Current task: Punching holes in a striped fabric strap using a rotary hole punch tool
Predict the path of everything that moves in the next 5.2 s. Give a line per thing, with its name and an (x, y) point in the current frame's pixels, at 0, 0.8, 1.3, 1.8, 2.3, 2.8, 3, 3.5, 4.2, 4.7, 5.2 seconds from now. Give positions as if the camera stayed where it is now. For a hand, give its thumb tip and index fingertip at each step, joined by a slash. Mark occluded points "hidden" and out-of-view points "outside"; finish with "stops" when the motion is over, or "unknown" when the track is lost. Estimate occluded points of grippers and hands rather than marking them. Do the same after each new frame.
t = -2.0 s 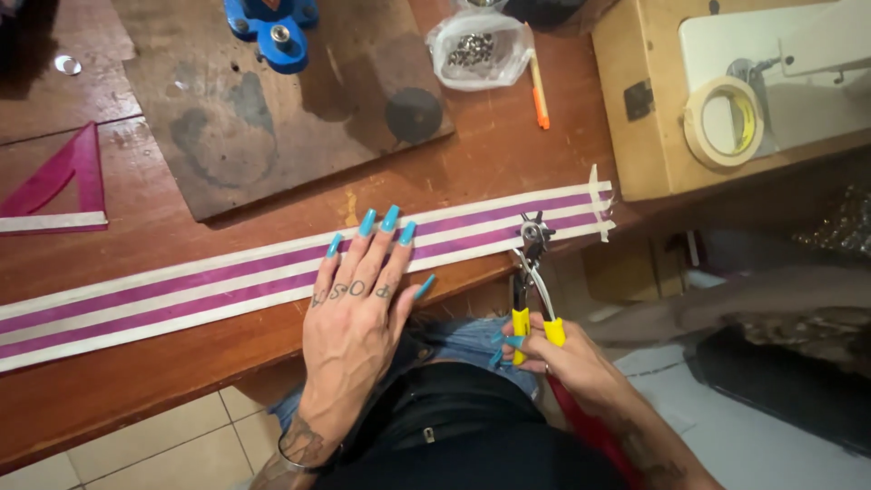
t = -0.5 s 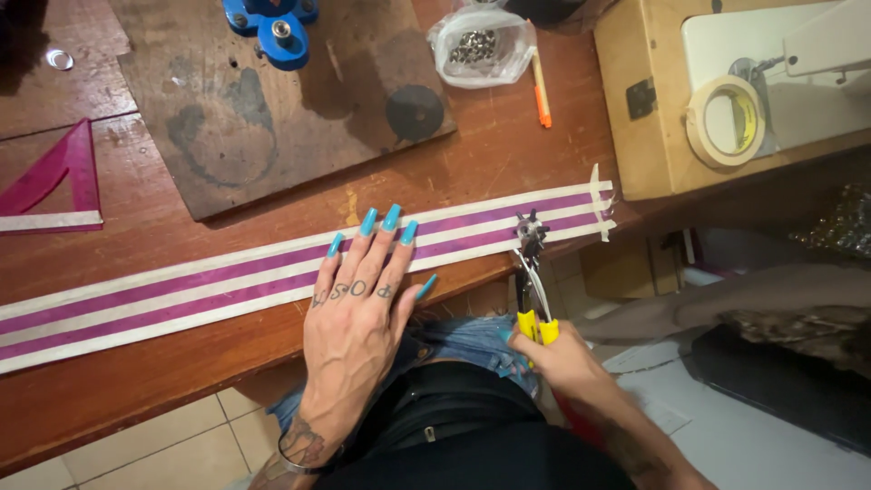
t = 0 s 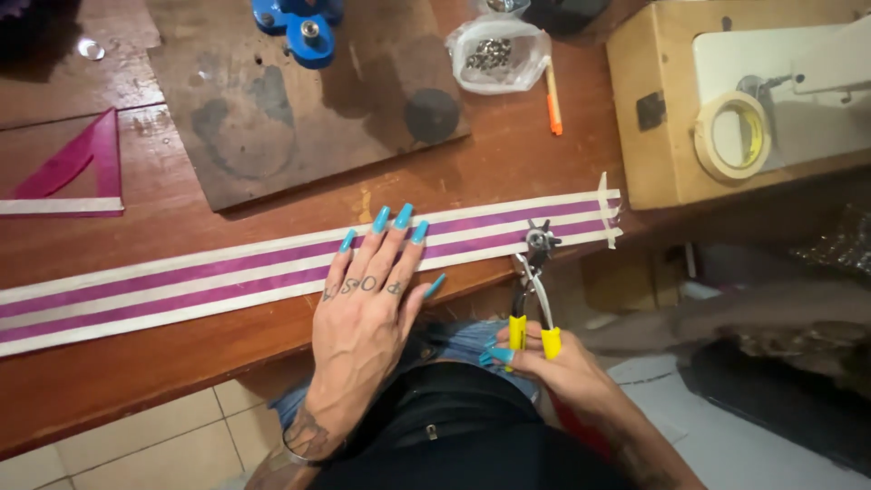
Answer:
rotary hole punch with yellow handles: (532, 298) (526, 296) (526, 292) (525, 289) (525, 299) (514, 297) (512, 298) (511, 295) (510, 297) (507, 294) (513, 303)
left hand: (429, 281)/(418, 233) (426, 280)/(416, 233) (425, 280)/(417, 233) (427, 281)/(418, 235) (425, 279)/(415, 232) (424, 280)/(415, 233) (424, 280)/(414, 232) (424, 280)/(415, 230) (425, 281)/(415, 233) (420, 279)/(410, 230) (417, 307)/(408, 258)
right hand: (508, 358)/(495, 341) (505, 345)/(493, 337) (510, 345)/(497, 346) (503, 343)/(505, 357) (512, 354)/(491, 340) (507, 362)/(480, 345) (505, 359)/(481, 345) (505, 350)/(483, 346) (501, 355)/(488, 352) (482, 342)/(494, 359) (498, 357)/(481, 349)

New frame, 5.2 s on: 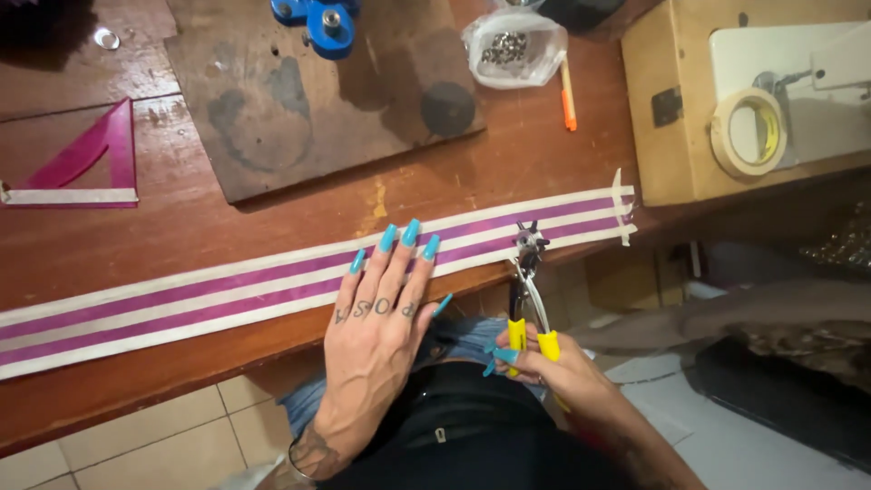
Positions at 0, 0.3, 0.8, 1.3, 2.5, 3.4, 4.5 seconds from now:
rotary hole punch with yellow handles: (528, 299) (520, 299) (517, 302) (515, 302) (512, 299) (497, 309) (498, 305)
left hand: (434, 302)/(426, 253) (435, 302)/(427, 254) (433, 304)/(424, 255) (432, 304)/(423, 256) (433, 305)/(422, 256) (417, 313)/(400, 257) (416, 315)/(396, 260)
right hand: (513, 353)/(495, 345) (510, 358)/(491, 350) (515, 362)/(491, 357) (509, 355)/(488, 352) (491, 350)/(498, 362) (489, 371)/(471, 361) (473, 354)/(485, 375)

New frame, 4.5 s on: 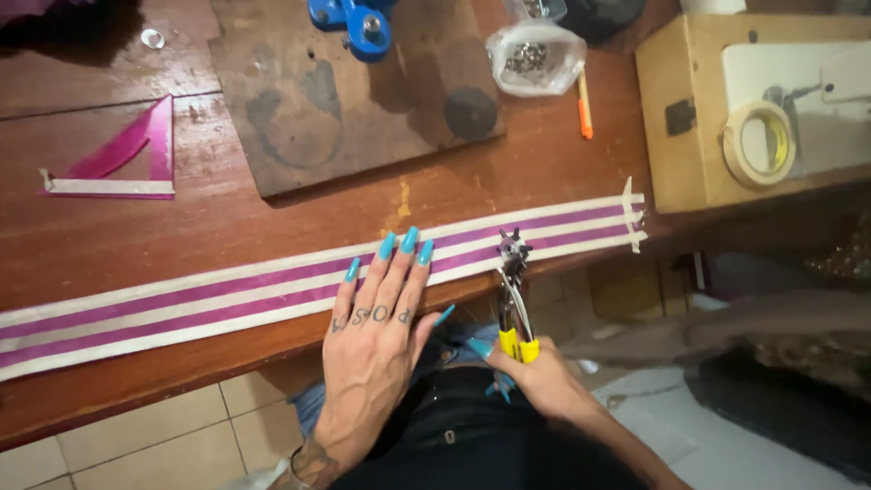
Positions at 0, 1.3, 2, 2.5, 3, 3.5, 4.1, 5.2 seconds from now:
rotary hole punch with yellow handles: (514, 306) (503, 310) (501, 311) (490, 316) (487, 316) (487, 318) (488, 317) (700, 248)
purple and white striped fabric strap: (317, 282) (317, 282) (317, 282) (317, 282) (317, 282) (317, 282) (317, 282) (251, 273)
left hand: (441, 309)/(425, 254) (431, 315)/(415, 258) (416, 322)/(391, 264) (398, 328)/(367, 268) (397, 331)/(366, 273) (397, 331)/(366, 272) (398, 332)/(366, 274) (392, 336)/(359, 258)
right hand: (489, 354)/(501, 375) (493, 374)/(481, 367) (477, 356)/(495, 369) (482, 380)/(463, 368) (478, 382)/(462, 374) (482, 379)/(465, 379) (464, 371)/(477, 387) (674, 285)/(686, 252)

